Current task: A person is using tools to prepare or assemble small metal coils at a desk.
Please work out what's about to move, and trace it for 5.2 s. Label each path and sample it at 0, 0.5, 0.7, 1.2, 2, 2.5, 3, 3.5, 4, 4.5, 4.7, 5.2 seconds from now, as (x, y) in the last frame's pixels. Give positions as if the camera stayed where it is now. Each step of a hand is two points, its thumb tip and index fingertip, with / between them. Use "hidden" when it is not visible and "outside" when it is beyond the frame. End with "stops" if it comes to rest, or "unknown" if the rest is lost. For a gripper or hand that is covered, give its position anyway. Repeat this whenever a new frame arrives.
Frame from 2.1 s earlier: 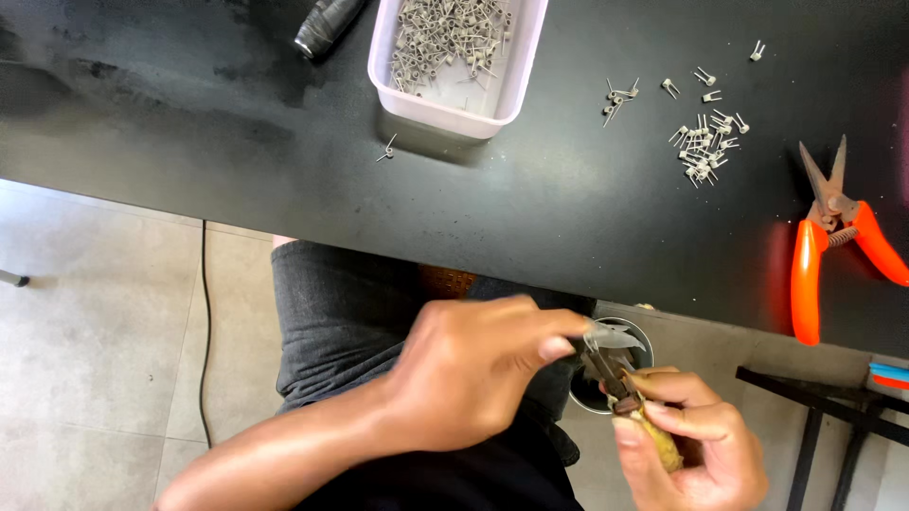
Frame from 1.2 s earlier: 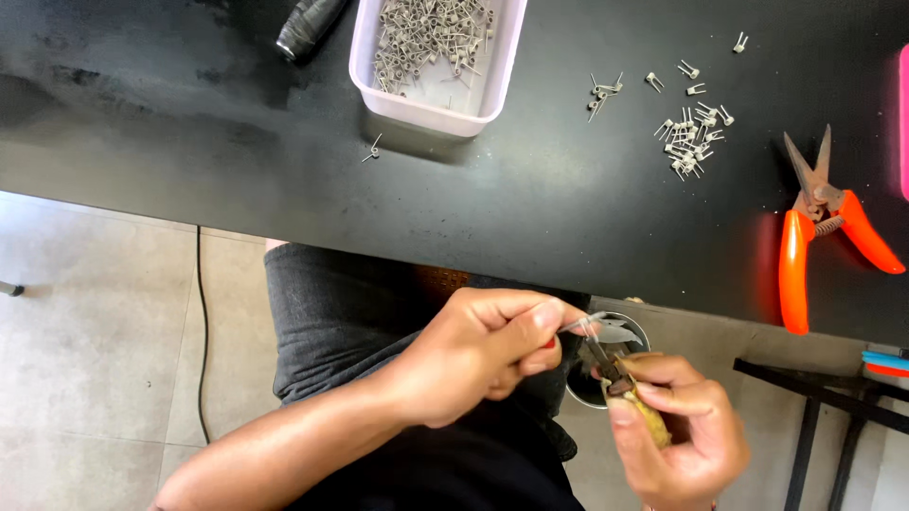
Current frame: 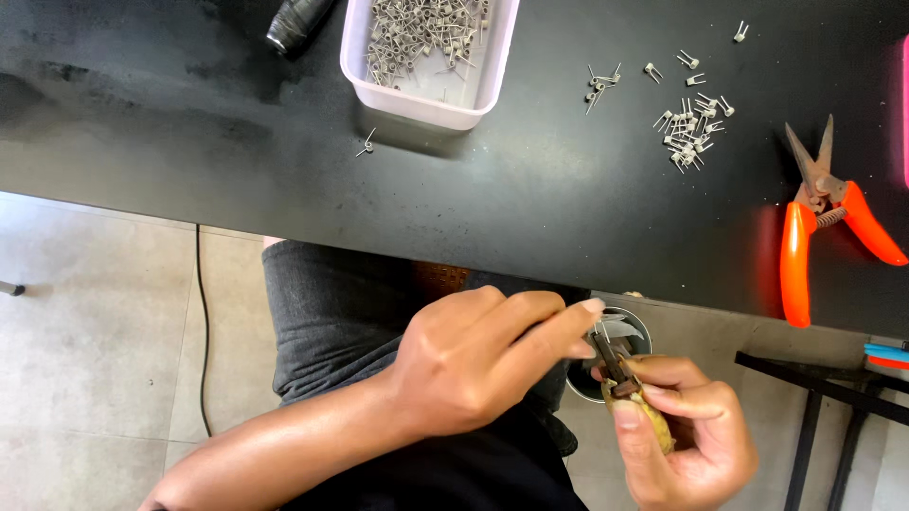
yellow-handled pliers: (628, 390) (628, 395) (633, 403) (634, 405) (638, 438) (585, 421) (603, 423) (626, 398) (616, 429) (624, 425) (623, 423) (605, 424)
coiling rod with red and black handle: (581, 327) (606, 326) (615, 326) (529, 330) (630, 462) (604, 441) (571, 423) (582, 376) (484, 379) (507, 346) (507, 342) (516, 337)
small metal coil: (598, 324) (595, 319) (602, 329) (603, 328) (616, 453) (550, 414) (546, 407) (584, 376) hidden hidden hidden hidden
left hand: (591, 335)/(588, 308) (579, 319)/(580, 280) (591, 324)/(586, 322) (586, 328)/(582, 320) (606, 440)/(602, 424) (576, 413)/(574, 403) (555, 392)/(561, 399) (562, 369)/(584, 355) (559, 404)/(540, 420) (573, 344)/(563, 360) (576, 340)/(565, 352) (582, 333)/(572, 349)
right hand: (622, 406)/(649, 407) (620, 409)/(651, 410) (630, 418)/(656, 418) (636, 419)/(658, 421) (650, 470)/(672, 438) (585, 443)/(579, 387) (603, 429)/(588, 389) (642, 444)/(652, 399) (638, 456)/(647, 434) (644, 455)/(651, 440) (637, 450)/(658, 438) (622, 449)/(647, 439)

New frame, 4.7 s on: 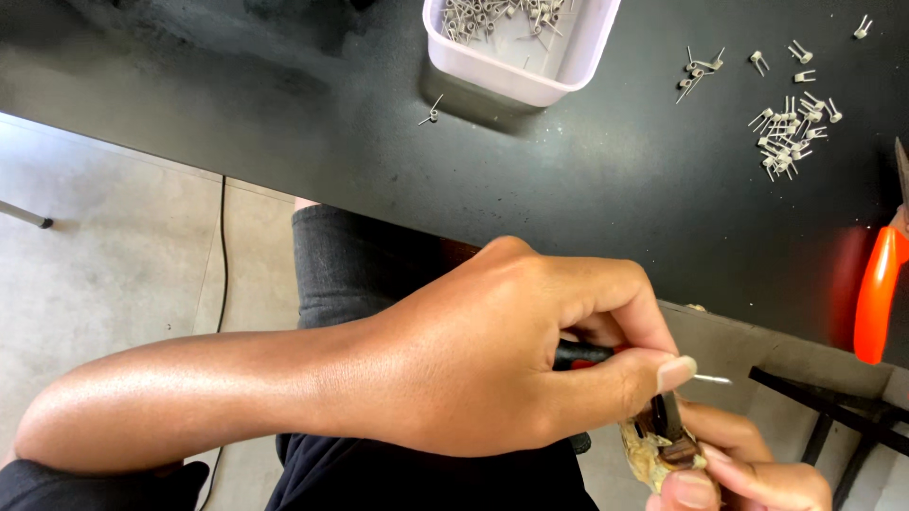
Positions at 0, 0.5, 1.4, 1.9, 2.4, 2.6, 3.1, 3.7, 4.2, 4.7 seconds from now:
yellow-handled pliers: (670, 449) (652, 448) (678, 469) (637, 492) (653, 505) (660, 510) outside outside outside (657, 451)
coiling rod with red and black handle: (582, 359) (591, 353) (586, 377) (592, 452) (613, 410) (622, 439) (622, 431) (612, 421) (593, 437) (561, 416)
small metal coil: hidden hidden hidden hidden hidden hidden hidden (671, 503) (671, 477) (672, 452)
left hand: (673, 371)/(650, 379) (679, 363)/(655, 376) (685, 401)/(672, 403) outside/(658, 510) outside/(657, 460) outside/(699, 495) outside outside/(696, 486) outside/(669, 502) (646, 461)/(667, 435)
right hand: (683, 480)/(710, 470) (669, 477)/(701, 471) (712, 498)/(717, 466) outside/(706, 505) (630, 477)/(658, 489) (611, 465)/(658, 507) outside (663, 508)/(724, 492) (607, 498)/(680, 498) (546, 366)/(552, 350)

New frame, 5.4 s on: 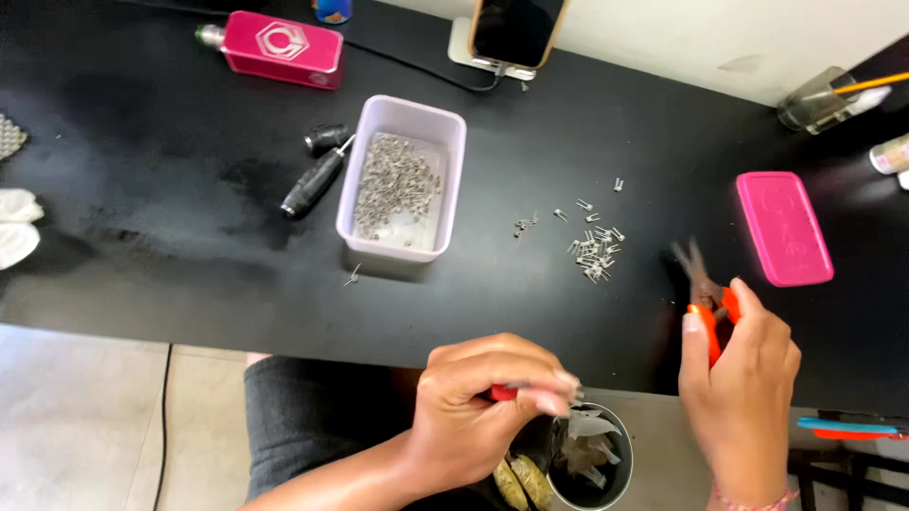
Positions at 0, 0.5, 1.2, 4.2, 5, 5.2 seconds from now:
coiling rod with red and black handle: (504, 392) (555, 341) (555, 331) hidden (454, 495) (456, 497)
orange-handled snips: (709, 301) (606, 392) (610, 394) (699, 323) stops
small metal coil: (579, 397) (619, 331) (622, 327) hidden hidden hidden
small cluster of long-legged metal coils: (524, 224) (524, 224) (524, 224) hidden (523, 306) (519, 308)
left hand: (567, 399)/(568, 389) (606, 328)/(609, 328) (607, 317)/(612, 330) (489, 446)/(441, 466) (496, 509)/outside (495, 510)/outside
right hand: (697, 323)/(735, 285) (620, 445)/(643, 372) (626, 438)/(638, 368) (528, 263)/(504, 237) (505, 319)/(495, 304) (497, 318)/(489, 314)

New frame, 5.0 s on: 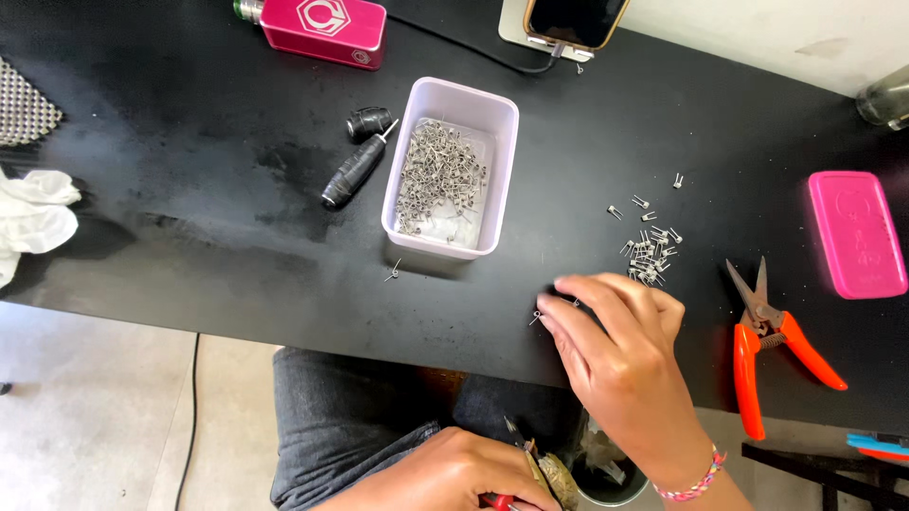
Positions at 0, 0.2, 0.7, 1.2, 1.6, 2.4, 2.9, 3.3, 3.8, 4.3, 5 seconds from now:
yellow-handled pliers: (544, 467) (544, 467) (539, 470) (535, 472) (531, 474) (623, 488) (602, 460) (604, 473) (604, 470) (600, 472) (599, 477)
coiling rod with red and black handle: (498, 501) (500, 503) (537, 440) (521, 458) (483, 408) (498, 412) (489, 408) (512, 398) (485, 415) (554, 395) (561, 397)
small metal coil: (537, 317) (534, 319) (579, 444) (576, 466) (552, 408) (563, 400) (556, 388) (553, 391) (555, 407) stops
left hand: outside outside (517, 435)/(524, 427) (543, 463)/(551, 442) (541, 402)/(545, 414) (550, 401)/(555, 396) (541, 391)/(546, 393) (539, 398)/(541, 362) (534, 407)/(537, 409) (533, 405)/(550, 404) (535, 405)/(551, 408)
right hand: (552, 316)/(543, 299) (544, 314)/(537, 310) (585, 446)/(575, 433) (591, 467)/(578, 454) (546, 446)/(553, 421) (634, 500)/(631, 466) (597, 472)/(614, 475) (593, 481)/(617, 478) (608, 476)/(621, 477) (598, 486)/(615, 484) (609, 488)/(622, 485)

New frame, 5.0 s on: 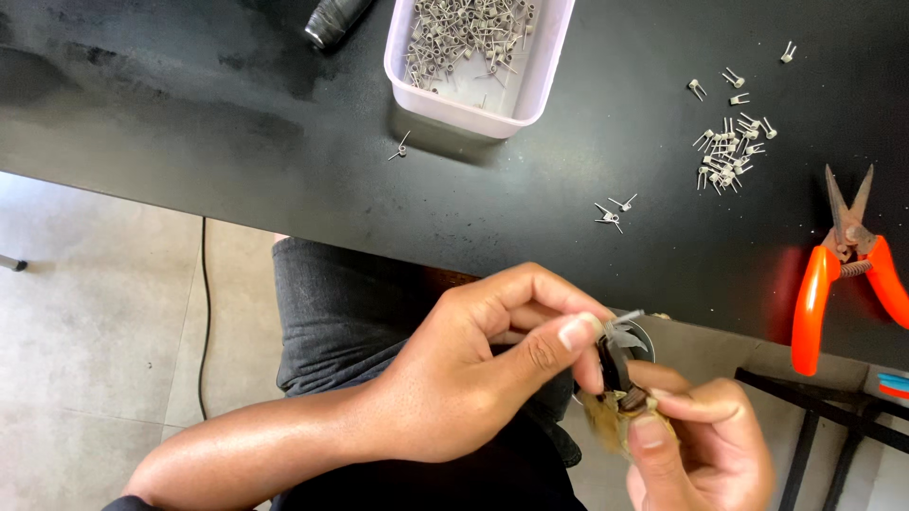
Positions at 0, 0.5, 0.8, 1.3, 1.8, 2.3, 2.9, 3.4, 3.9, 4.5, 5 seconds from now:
yellow-handled pliers: (629, 403) (632, 406) (639, 411) (637, 413) (633, 417) (639, 414) (641, 425) (639, 414) (638, 403) (637, 403) (645, 406)
coiling rod with red and black handle: (619, 319) (616, 319) (590, 324) (616, 313) (601, 314) (606, 349) (551, 356) (557, 347) (605, 333) (555, 331) (614, 331)
small metal coil: (608, 326) (606, 327) (614, 327) (610, 314) (593, 318) (607, 346) (608, 358) (610, 345) (602, 335) (606, 336) (617, 333)
left hand: (586, 327)/(601, 331) (586, 327)/(604, 329) (591, 324)/(610, 313) (605, 325)/(599, 298) (571, 304)/(589, 308) (580, 349)/(607, 319) (601, 390)/(605, 328) (596, 367)/(587, 310) (572, 318)/(605, 343) (604, 360)/(603, 315) (601, 361)/(594, 323)
right hand: (651, 422)/(664, 419) (637, 423)/(658, 421) (639, 429)/(674, 433) (635, 430)/(668, 436) (634, 432)/(665, 434) (641, 434)/(670, 427) (645, 448)/(672, 439) (640, 430)/(670, 427) (632, 416)/(660, 412) (632, 422)/(661, 417) (642, 422)/(671, 422)

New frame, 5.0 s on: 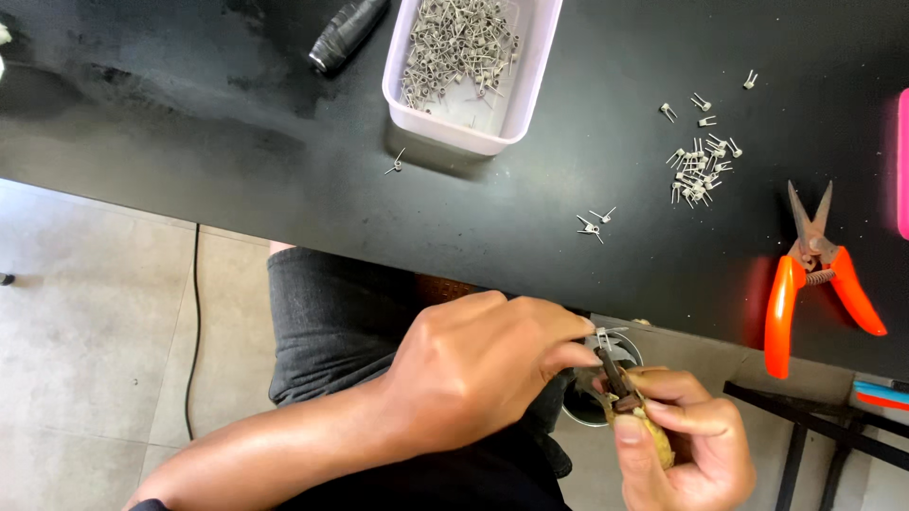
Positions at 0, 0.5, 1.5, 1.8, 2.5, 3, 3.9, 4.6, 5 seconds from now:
yellow-handled pliers: (629, 406) (626, 400) (635, 438) (645, 443) (577, 421) (572, 429) (638, 413) (616, 432) (619, 432)
coiling rod with red and black handle: (596, 331) (597, 326) (554, 342) (523, 360) (613, 446) (598, 435) (575, 426) (503, 351) (515, 340)
small metal coil: (601, 335) (593, 329) (610, 354) (604, 383) (605, 435) (536, 418) (583, 432) hidden hidden
left hand: (585, 358)/(578, 324) (570, 318)/(592, 351) (582, 342)/(588, 351) (589, 382)/(585, 365) (592, 423)/(589, 407) (581, 401)/(581, 401) (567, 417)/(583, 377) (572, 364)/(569, 376) (586, 344)/(582, 357)
right hand: (626, 421)/(654, 422) (621, 416)/(650, 417) (644, 453)/(666, 451) (663, 458)/(672, 451) (570, 439)/(569, 396) (584, 438)/(564, 413) (651, 437)/(650, 423) (634, 459)/(639, 436) (625, 463)/(645, 441)

